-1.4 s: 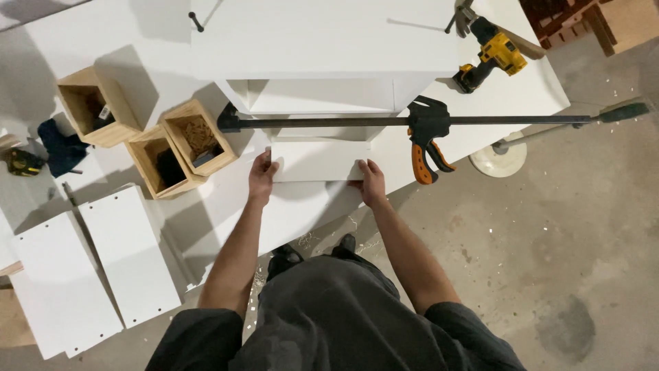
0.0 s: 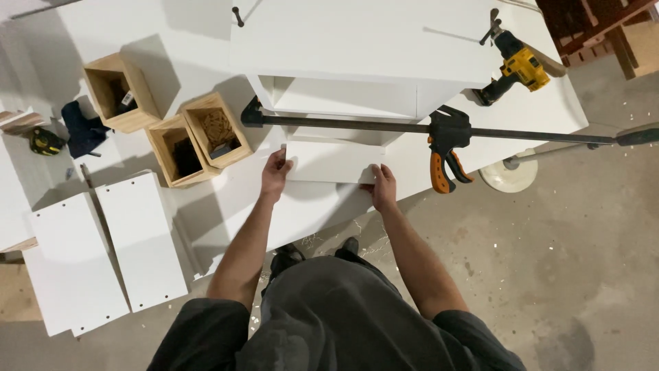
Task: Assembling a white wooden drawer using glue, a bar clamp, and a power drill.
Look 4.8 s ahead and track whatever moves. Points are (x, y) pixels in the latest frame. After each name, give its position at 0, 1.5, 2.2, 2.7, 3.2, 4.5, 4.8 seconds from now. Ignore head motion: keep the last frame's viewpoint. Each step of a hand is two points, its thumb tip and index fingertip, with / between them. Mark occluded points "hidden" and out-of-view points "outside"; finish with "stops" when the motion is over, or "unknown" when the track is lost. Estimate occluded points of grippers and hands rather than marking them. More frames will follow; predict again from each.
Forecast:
small plain white panel: (332, 163) (332, 163) (335, 160) (331, 159) (325, 156) (143, 269) outside
left hand: (291, 162)/(284, 152) (291, 161)/(284, 152) (291, 165)/(284, 154) (285, 173)/(279, 162) (293, 168)/(286, 157) (215, 285)/(167, 247) (7, 248)/outside
right hand: (374, 166)/(374, 166) (374, 165)/(375, 166) (377, 166)/(383, 161) (377, 170)/(382, 164) (380, 170)/(386, 164) (245, 183)/(228, 198) (264, 219)/(272, 215)

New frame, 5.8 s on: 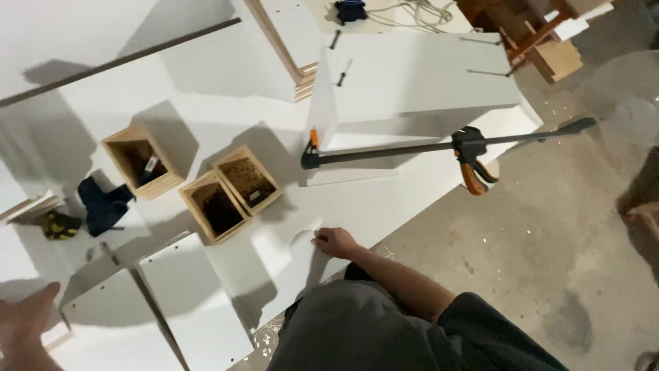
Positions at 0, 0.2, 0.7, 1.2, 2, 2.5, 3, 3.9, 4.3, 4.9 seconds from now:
small plain white panel: (21, 283) (29, 282) (32, 277) (36, 271) stops
white wooden drawer: (371, 149) (371, 149) (371, 149) (371, 149) (378, 144) (403, 145) (389, 170) (366, 171) (352, 179) (350, 179)
black and orange bar clamp: (455, 145) (455, 145) (455, 145) (455, 145) (458, 151) (466, 145) (441, 141) (406, 124) (387, 134) (382, 138)
white panel with four screws: (417, 74) (417, 74) (417, 74) (417, 74) (438, 63) (592, 3) outside outside (556, 0) outside
left hand: (57, 278)/(25, 292) (52, 262)/(26, 287) (357, 221)/(346, 217) (345, 189)/(330, 189) (291, 153)/(287, 144) (321, 138)/(305, 148) (320, 160)/(305, 168) (309, 176)/(296, 182) stops
right hand: (314, 241)/(321, 244) (336, 241)/(336, 243) (459, 181)/(451, 184) (519, 164)/(515, 159) (488, 155)/(486, 149) (504, 166)/(497, 157) (477, 152)/(469, 145) (429, 122)/(426, 123) (424, 97)/(432, 72) (420, 20)/(422, 11)

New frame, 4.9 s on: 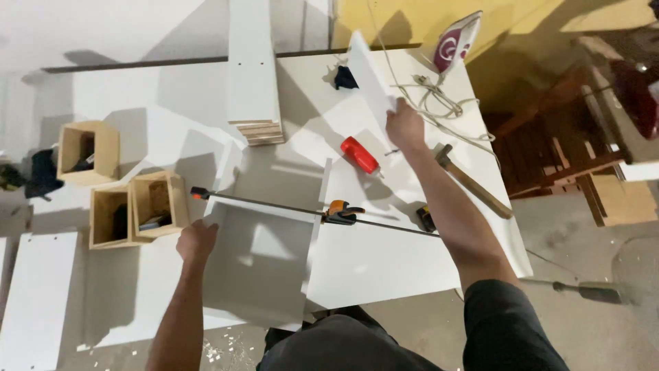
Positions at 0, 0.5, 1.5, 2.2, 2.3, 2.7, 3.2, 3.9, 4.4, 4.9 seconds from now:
white wooden drawer: (263, 245) (273, 241) (260, 242) (252, 253) (254, 248) (253, 252) (265, 240) (290, 220) (293, 220) (289, 225)
black and orange bar clamp: (327, 215) (330, 215) (325, 209) (320, 214) (321, 211) (320, 218) (320, 192) (321, 153) (322, 156) (319, 159)
white panel with four screws: (375, 88) (243, 69) (251, 75) stops
yellow cordless drill: (426, 217) (426, 217) (426, 217) (426, 217) (426, 217) (427, 177) (500, 208) (454, 224) (453, 234) (384, 364)
left hand: (216, 227)/(203, 228) (216, 227)/(209, 228) (207, 241)/(204, 227) (201, 249)/(200, 235) (201, 250)/(199, 237) (203, 249)/(197, 234) (218, 252)/(209, 241) (257, 247)/(239, 243) (268, 279)/(250, 267) (261, 285)/(267, 276)
right hand: (388, 114)/(396, 106) (273, 74)/(283, 61) (301, 271)/(316, 261) (298, 279)/(310, 269) (311, 276)/(314, 269) (422, 176)/(435, 163) (493, 213)/(512, 209) (449, 240)/(472, 228) (433, 229)/(440, 229) (374, 342)/(373, 337)

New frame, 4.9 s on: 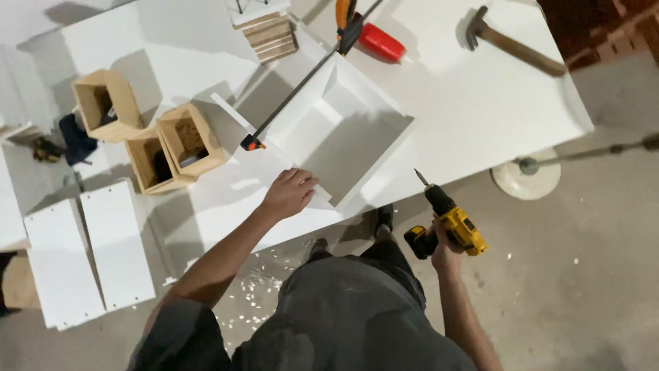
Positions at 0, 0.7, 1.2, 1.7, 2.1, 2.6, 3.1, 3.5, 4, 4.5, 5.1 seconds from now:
white wooden drawer: (324, 129) (323, 123) (323, 123) (324, 115) stops
yellow cordless drill: (455, 224) (484, 158) (515, 92) (495, 157) (391, 267) (399, 270) (420, 267) (419, 258) stops
left hand: (313, 188)/(316, 178) (296, 197)/(293, 183) (310, 193)/(291, 171) (328, 202)/(357, 184) (325, 204)/(355, 182) (326, 208)/(333, 180) (326, 207)/(314, 188) (325, 207)/(312, 190) (320, 202)/(308, 190) (324, 208)/(312, 191) (325, 209)/(312, 192)
right hand: (436, 217)/(433, 213) (456, 158)/(461, 159) (465, 123)/(466, 127) (446, 175)/(439, 185) (364, 253)/(362, 270) (356, 248)/(351, 268) (362, 242)/(362, 264) (364, 242)/(362, 251) stops

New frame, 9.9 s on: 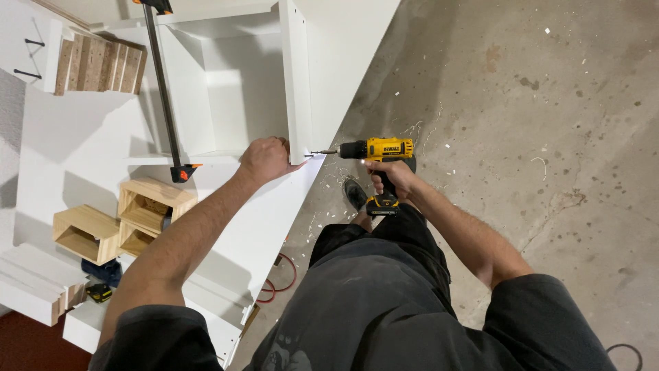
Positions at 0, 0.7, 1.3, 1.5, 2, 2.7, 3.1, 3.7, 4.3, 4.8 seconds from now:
yellow cordless drill: (385, 150) (390, 150) (392, 150) (394, 151) (397, 158) (387, 157) (388, 153) stops
left hand: (308, 165)/(280, 159) (306, 162)/(303, 125) (304, 160)/(302, 126) stops

